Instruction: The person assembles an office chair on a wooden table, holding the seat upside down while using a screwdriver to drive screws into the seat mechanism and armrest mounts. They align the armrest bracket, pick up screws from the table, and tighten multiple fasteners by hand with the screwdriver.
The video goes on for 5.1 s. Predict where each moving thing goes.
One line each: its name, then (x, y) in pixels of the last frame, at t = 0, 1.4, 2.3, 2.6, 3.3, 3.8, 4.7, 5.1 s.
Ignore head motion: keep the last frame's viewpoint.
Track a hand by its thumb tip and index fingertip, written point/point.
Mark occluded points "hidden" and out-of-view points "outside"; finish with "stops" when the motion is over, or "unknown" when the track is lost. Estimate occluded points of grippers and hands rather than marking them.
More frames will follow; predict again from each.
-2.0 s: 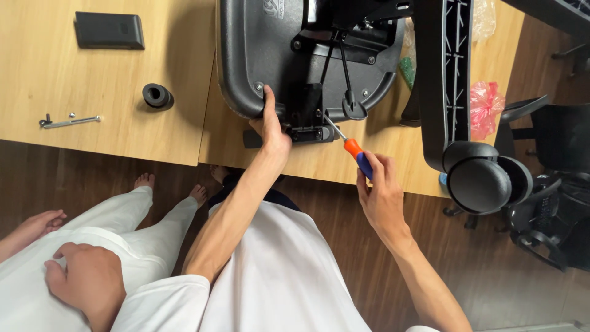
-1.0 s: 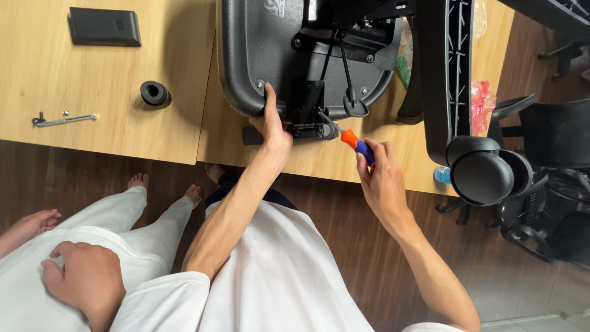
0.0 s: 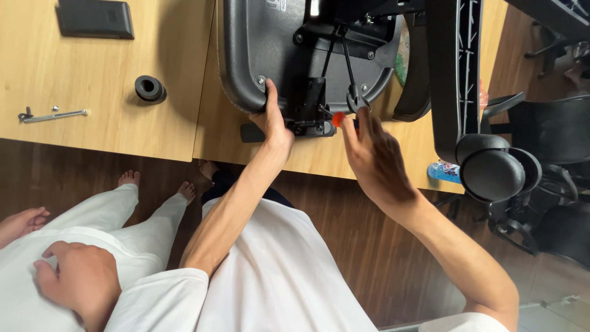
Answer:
right hand: (353, 134)/(348, 121) (345, 123)/(351, 105) (340, 133)/(357, 118) (346, 132)/(364, 130) (352, 126)/(373, 124) (355, 121)/(374, 128) (343, 132)/(365, 119) (357, 128)/(378, 123)

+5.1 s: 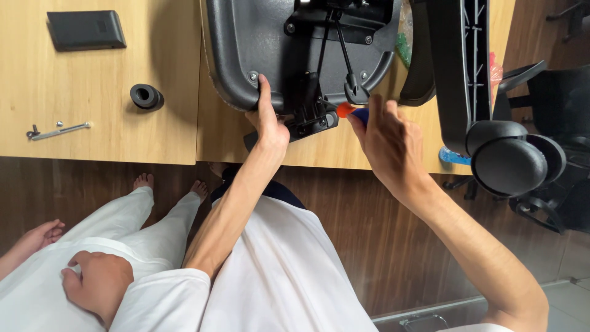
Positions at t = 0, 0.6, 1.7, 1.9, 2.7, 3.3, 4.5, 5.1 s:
orange and blue screwdriver: (345, 111) (343, 113) (337, 107) (338, 108) (340, 109) (336, 108) (342, 115) (352, 120)
right hand: (353, 120)/(375, 113) (354, 125)/(358, 115) (355, 118)/(351, 102) (345, 114)/(361, 99) (345, 121)/(363, 110) (338, 125)/(350, 100) (345, 137)/(361, 117) (361, 139)/(373, 124)

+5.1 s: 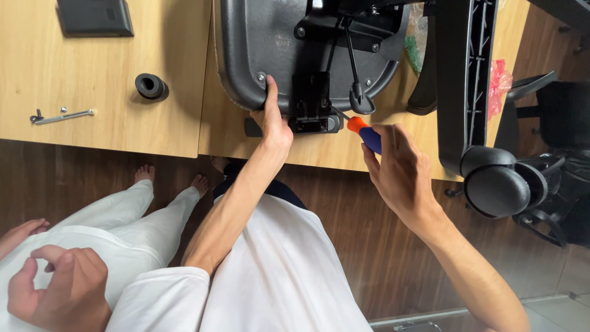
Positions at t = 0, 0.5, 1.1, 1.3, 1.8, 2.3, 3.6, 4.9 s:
orange and blue screwdriver: (356, 124) (340, 136) (344, 128) (359, 124) (336, 138) (335, 144) (331, 144) (333, 136)
black office chair: (320, 34) (321, 36) (325, 38) (326, 38) (326, 38) (330, 42) (331, 40) (327, 40)
right hand: (364, 144)/(377, 129) (347, 153)/(355, 138) (342, 135)/(357, 127) (352, 127)/(366, 123) (330, 140)/(343, 129) (331, 136)/(345, 130) (331, 146)/(341, 139) (332, 141)/(337, 111)

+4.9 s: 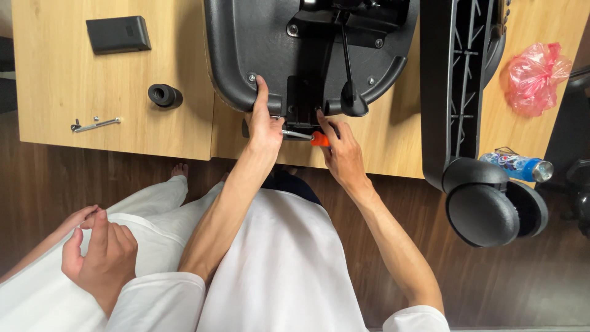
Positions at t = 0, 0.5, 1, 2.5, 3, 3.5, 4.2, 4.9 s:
orange and blue screwdriver: (319, 139) (322, 134) (323, 120) (344, 105) (351, 106) (356, 111) (340, 103) (330, 103)
black office chair: (315, 32) (315, 29) (324, 15) (354, 0) outside outside outside outside
black armrest with metal bracket: (296, 130) (295, 127) (295, 116) (309, 98) (297, 102) (299, 97) (306, 91) (271, 67)
left hand: (260, 80)/(262, 89) (259, 78)/(260, 81) (264, 65)/(271, 65) (305, 57)/(283, 47) (311, 75)/(288, 44) (329, 73)/(301, 35) (329, 54)/(279, 30) (333, 67)/(262, 26)
right hand: (321, 143)/(319, 112) (323, 140)/(324, 105) (318, 130)/(329, 90) (334, 112)/(348, 76) (330, 113)/(350, 83) (330, 114)/(352, 86) (322, 109)/(343, 78) (316, 108)/(340, 78)

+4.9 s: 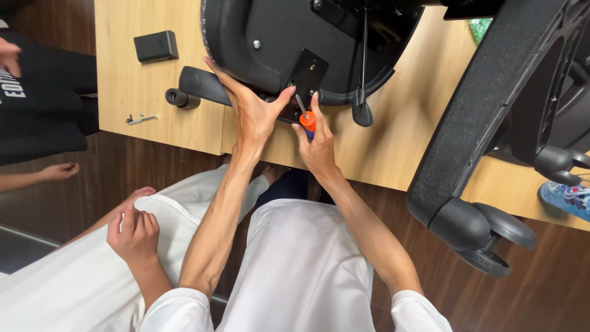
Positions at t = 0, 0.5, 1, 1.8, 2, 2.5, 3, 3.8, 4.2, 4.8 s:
orange and blue screwdriver: (308, 120) (311, 92) (329, 78) (330, 77) (327, 79) (328, 77) (330, 78) (325, 35) (329, 129) (341, 137)
black office chair: (321, 15) (316, 21) (316, 20) (316, 22) (316, 22) (321, 5) outside outside (323, 0) (328, 2)
left hand: (293, 87)/(205, 61) (287, 86)/(206, 56) (288, 84)/(212, 53) (292, 85)/(214, 56) (290, 85)/(214, 56) (290, 81)/(214, 53) (293, 77)/(216, 50) (295, 76)/(221, 50) stops
right hand: (295, 125)/(315, 95) (302, 95)/(313, 94) (310, 85)/(317, 91) (312, 89)/(326, 91) (309, 91)/(327, 94) (309, 91)/(326, 90) (310, 91)/(326, 91) (321, 63)/(303, 36) (326, 151)/(341, 135) (340, 156)/(354, 144)

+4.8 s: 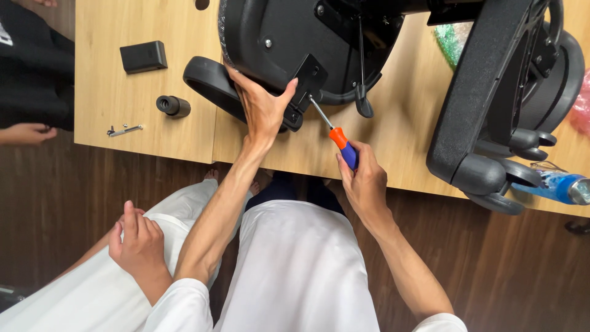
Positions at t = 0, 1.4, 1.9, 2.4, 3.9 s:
orange and blue screwdriver: (338, 137) (349, 124) (350, 126) (351, 125) (361, 114)
black office chair: (325, 18) (327, 18) (325, 15) (327, 11) (338, 6)
black armrest with metal bracket: (234, 98) (230, 95) (252, 93) (250, 89) (260, 86)
left hand: (296, 83)/(226, 56) (292, 76)/(234, 55) (277, 98)/(232, 43) (255, 109)/(226, 43) (281, 95)/(243, 41)
right hand: (338, 155)/(350, 144) (355, 142)/(361, 127) (354, 142)/(363, 131) (354, 140)/(363, 130) (367, 127)/(375, 114)

